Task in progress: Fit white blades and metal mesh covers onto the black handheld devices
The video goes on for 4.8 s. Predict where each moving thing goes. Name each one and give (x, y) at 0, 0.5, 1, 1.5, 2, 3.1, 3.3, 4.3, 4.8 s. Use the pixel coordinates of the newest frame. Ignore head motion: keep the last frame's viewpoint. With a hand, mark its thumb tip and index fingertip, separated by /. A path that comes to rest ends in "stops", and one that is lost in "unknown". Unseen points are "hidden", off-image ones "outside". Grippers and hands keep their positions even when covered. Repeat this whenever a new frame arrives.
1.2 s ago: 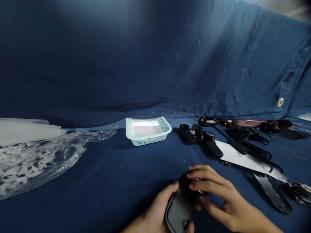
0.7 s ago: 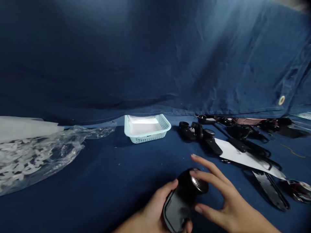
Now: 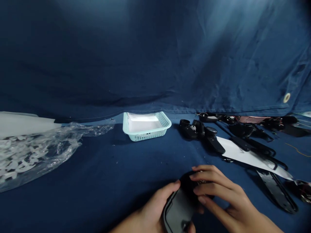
black handheld device: (180, 206) (180, 203) (180, 202) (174, 195) (172, 189) (177, 189) (175, 188) stops
round metal mesh cover: (200, 184) (202, 181) (206, 186) (221, 185) (206, 189) (207, 201) (207, 199) (211, 202) (213, 203)
white rotary blade: hidden hidden hidden (191, 175) (187, 168) (193, 169) (189, 166) (192, 168) (189, 166)
left hand: (175, 179)/(191, 208) (175, 177)/(192, 208) (174, 177)/(200, 209) (166, 173)/(197, 196) (163, 171)/(189, 189) (171, 170)/(190, 196) (169, 169)/(190, 185) (169, 169)/(191, 188) (168, 168)/(188, 185)
right hand: (204, 198)/(194, 195) (196, 200)/(193, 167) (208, 198)/(195, 183) (226, 195)/(216, 174) (208, 196)/(195, 175) (203, 210)/(192, 166) (203, 207)/(192, 164) (205, 218)/(189, 169) (207, 218)/(192, 165)

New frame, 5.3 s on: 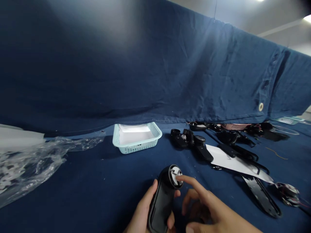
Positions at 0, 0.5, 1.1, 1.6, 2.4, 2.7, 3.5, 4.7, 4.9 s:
black handheld device: (163, 200) (163, 200) (164, 202) (164, 202) (168, 206) (167, 209) (164, 205) (142, 189) (140, 203)
round metal mesh cover: (198, 214) (199, 212) (197, 205) (195, 206) (188, 182) (185, 183) (183, 181) (164, 170) (159, 178)
left hand: (157, 180)/(180, 194) (158, 180)/(181, 193) (159, 182)/(180, 196) (157, 181)/(180, 196) (162, 185)/(180, 208) (161, 186)/(177, 218) (160, 185)/(174, 220) (145, 181)/(141, 165) (134, 189)/(142, 179)
right hand: outside/(177, 181) (189, 228)/(178, 183) (188, 216)/(179, 176) (187, 210)/(180, 177) (190, 193)/(183, 173) (186, 198)/(178, 173) (183, 196)/(178, 168) (165, 153)/(160, 171) (150, 171)/(152, 162)

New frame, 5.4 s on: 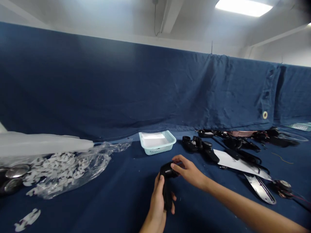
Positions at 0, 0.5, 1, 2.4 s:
left hand: (162, 175)/(165, 173) (166, 176)/(163, 171) (165, 175)/(163, 170) (168, 180)/(165, 171)
right hand: (172, 164)/(171, 161) (176, 164)/(176, 174) (179, 169)/(178, 158) (172, 168)/(169, 163)

